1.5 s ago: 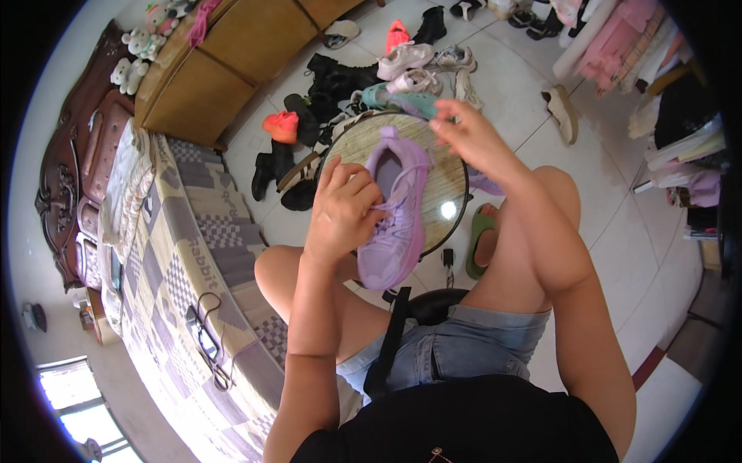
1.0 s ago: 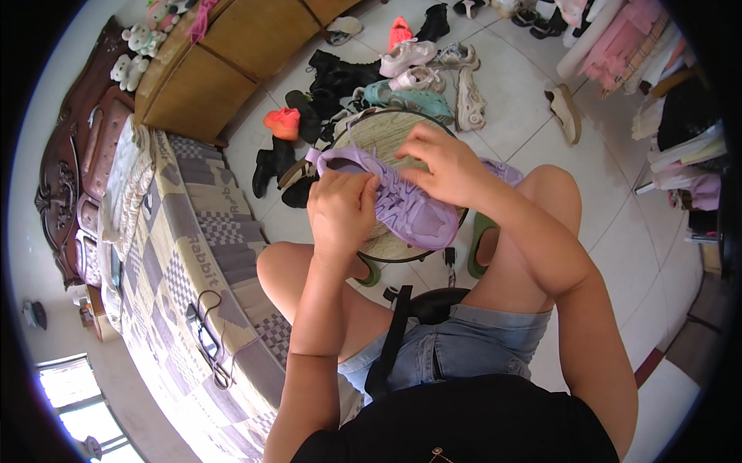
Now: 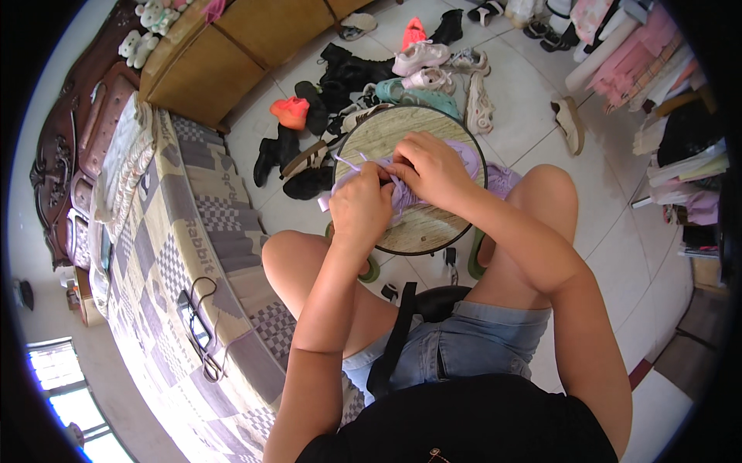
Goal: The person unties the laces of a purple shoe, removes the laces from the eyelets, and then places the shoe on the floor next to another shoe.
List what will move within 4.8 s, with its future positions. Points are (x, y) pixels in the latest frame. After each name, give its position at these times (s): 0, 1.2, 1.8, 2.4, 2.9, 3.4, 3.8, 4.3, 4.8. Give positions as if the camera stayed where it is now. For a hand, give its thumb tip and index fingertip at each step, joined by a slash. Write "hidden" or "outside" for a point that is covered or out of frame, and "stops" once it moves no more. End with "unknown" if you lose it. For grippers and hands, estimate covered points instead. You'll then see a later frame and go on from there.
purple shoelace: (387, 175) (406, 178) (403, 186) (402, 184) (415, 175) (405, 154) (413, 176) stops
left hand: (388, 183)/(377, 179) (371, 172)/(368, 151) (380, 175)/(376, 164) (381, 178)/(376, 166) (382, 177)/(374, 167) (396, 204)/(387, 191) (397, 192)/(383, 185) stops
right hand: (394, 169)/(403, 162) (414, 133)/(427, 133) (391, 155)/(402, 144) (396, 151)/(408, 143) (465, 87)/(473, 90) (411, 196)/(411, 188) (421, 162)/(425, 157) (418, 163)/(426, 154) (418, 174)/(424, 165)

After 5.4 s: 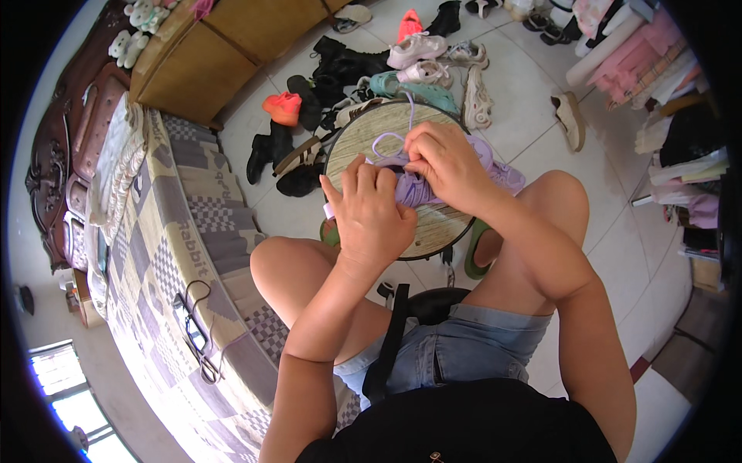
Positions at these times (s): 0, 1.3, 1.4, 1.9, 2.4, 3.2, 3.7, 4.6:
purple sneaker: (406, 185) (399, 182) (397, 182) (402, 177) (406, 177) (411, 172) (410, 163) (406, 173)
purple shoelace: (405, 176) (404, 174) (403, 174) (397, 163) (419, 169) (419, 160) (413, 154) (408, 158)
left hand: (391, 198)/(387, 181) (256, 179)/(264, 157) (263, 181)/(266, 150) (395, 197)/(384, 181) (393, 195)/(379, 178) (401, 194)/(385, 175) (397, 184)/(385, 172) (386, 162)/(385, 157)
right hand: (408, 164)/(423, 156) (407, 157)/(420, 148) (407, 159)/(419, 149) (406, 188)/(413, 176) (456, 132)/(466, 119) (430, 138)/(443, 126) (439, 234)/(443, 225) (423, 141)/(426, 137)

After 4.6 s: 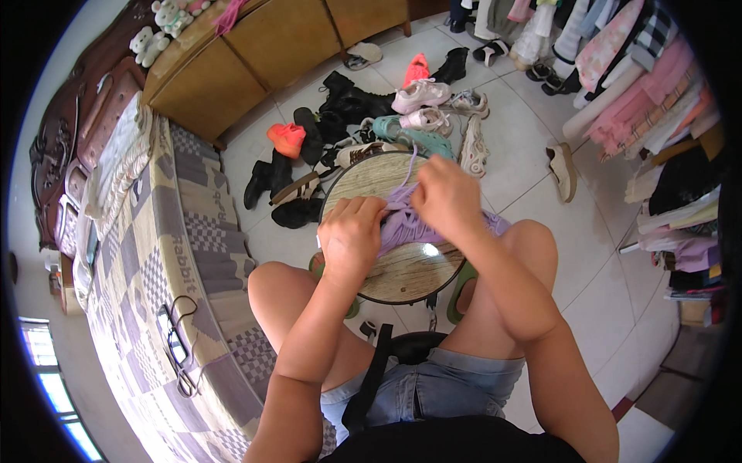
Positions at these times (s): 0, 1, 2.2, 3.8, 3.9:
purple shoelace: (402, 208) (405, 207) (437, 212) (419, 224) (419, 225)
left hand: (381, 210)/(380, 206) (392, 216)/(390, 212) (390, 213)/(386, 208) (410, 228)/(397, 228) (410, 227)/(397, 229)
right hand: (418, 193)/(421, 189) (418, 202)/(413, 196) (507, 135)/(505, 138) (431, 210)/(429, 199) (431, 208)/(431, 199)

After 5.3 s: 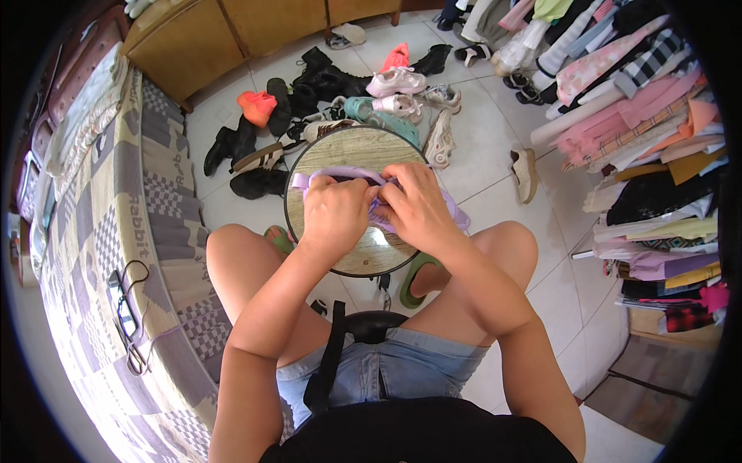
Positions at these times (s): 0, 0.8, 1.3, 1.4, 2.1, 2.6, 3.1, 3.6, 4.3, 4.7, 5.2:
purple shoelace: (380, 204) (402, 204) (398, 211) (394, 205) (389, 204) (389, 208) (389, 210) (392, 209) (398, 199) (391, 211) (391, 210)
left hand: (375, 191)/(363, 198) (362, 202)/(377, 173) (364, 193)/(376, 164) (366, 195)/(375, 171) (370, 179)/(373, 172) (370, 183)/(374, 175) (366, 186)/(372, 180) (366, 184)/(371, 178) (366, 183)/(369, 175) (365, 182)/(368, 176) (363, 202)/(354, 187)
right hand: (379, 208)/(385, 194) (420, 166)/(430, 151) (423, 298)/(426, 292) (417, 314)/(411, 311) (396, 181)/(400, 176) (388, 183)/(399, 181) (388, 180)/(396, 180) (401, 162)/(403, 159) (502, 121)/(493, 126) (390, 181)/(394, 169) (405, 203)/(402, 188)

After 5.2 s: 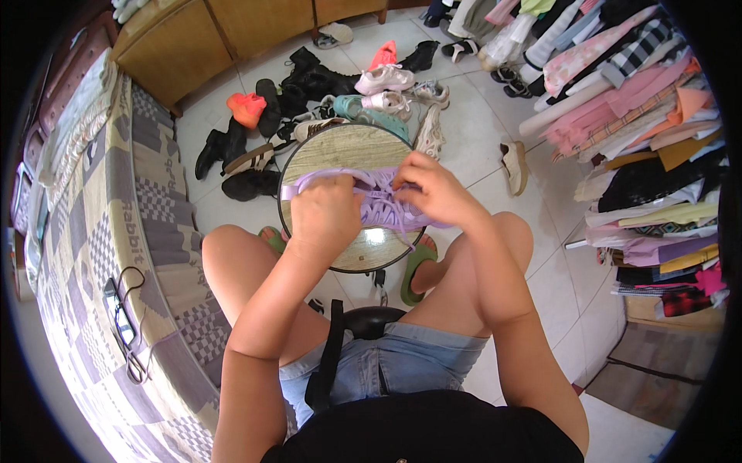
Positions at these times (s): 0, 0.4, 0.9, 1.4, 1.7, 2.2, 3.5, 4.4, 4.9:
purple sneaker: (369, 201) (371, 199) (365, 188) (356, 179) (356, 182) (349, 184) (356, 185) stops
purple shoelace: (386, 205) (385, 202) (379, 197) (367, 177) (381, 174) (364, 184) (374, 181) (383, 178) (381, 178)
left hand: (357, 197)/(348, 183) (363, 200)/(354, 179) (362, 184)/(360, 168) (341, 156)/(356, 159) (341, 154)/(356, 161) (343, 153)/(357, 159) (358, 186)/(362, 166) (356, 186)/(360, 166) (356, 175)/(359, 166)
right hand: (399, 198)/(396, 182) (397, 194)/(391, 174) (393, 172)/(387, 162) (372, 207)/(379, 201) (469, 121)/(476, 110) (373, 182)/(378, 181) (379, 194)/(392, 178) (421, 142)/(435, 136) (472, 122)/(466, 132)

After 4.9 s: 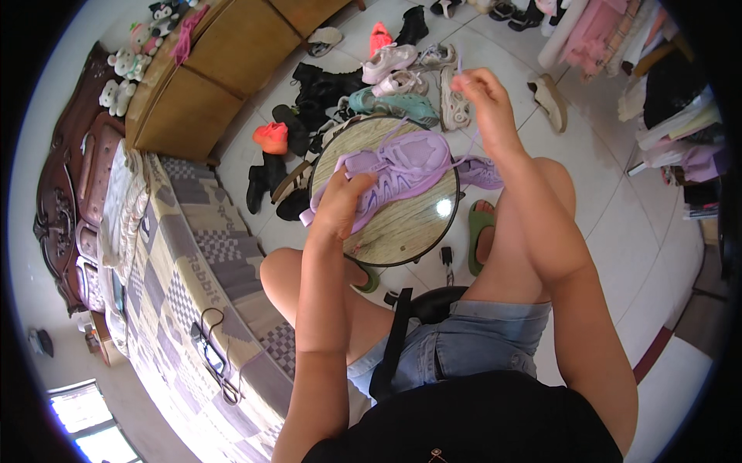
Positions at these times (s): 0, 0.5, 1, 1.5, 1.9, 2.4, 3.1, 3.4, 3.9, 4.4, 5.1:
purple shoelace: (393, 168) (397, 178) (387, 170) (393, 179) (397, 169) (408, 174) (402, 173) (396, 169) (401, 179) (398, 171) (394, 167)
left hand: (370, 173)/(374, 162) (366, 162)/(376, 160) (330, 150)/(356, 150) (357, 161)/(385, 163) (351, 158)/(381, 162) (363, 161)/(385, 168) (356, 158)/(380, 163) (350, 159)/(372, 158) (393, 191)/(372, 169) (384, 188)/(369, 164) (392, 191)/(381, 167)
right hand: (460, 79)/(459, 91) (396, 156)/(398, 148) (430, 121)/(434, 117) (388, 161)/(399, 153) (407, 125)/(425, 121) (435, 88)/(450, 91) (514, 53)/(506, 67) (422, 185)/(434, 191) (404, 170)/(397, 166) (426, 109)/(426, 102) (394, 185)/(395, 174)

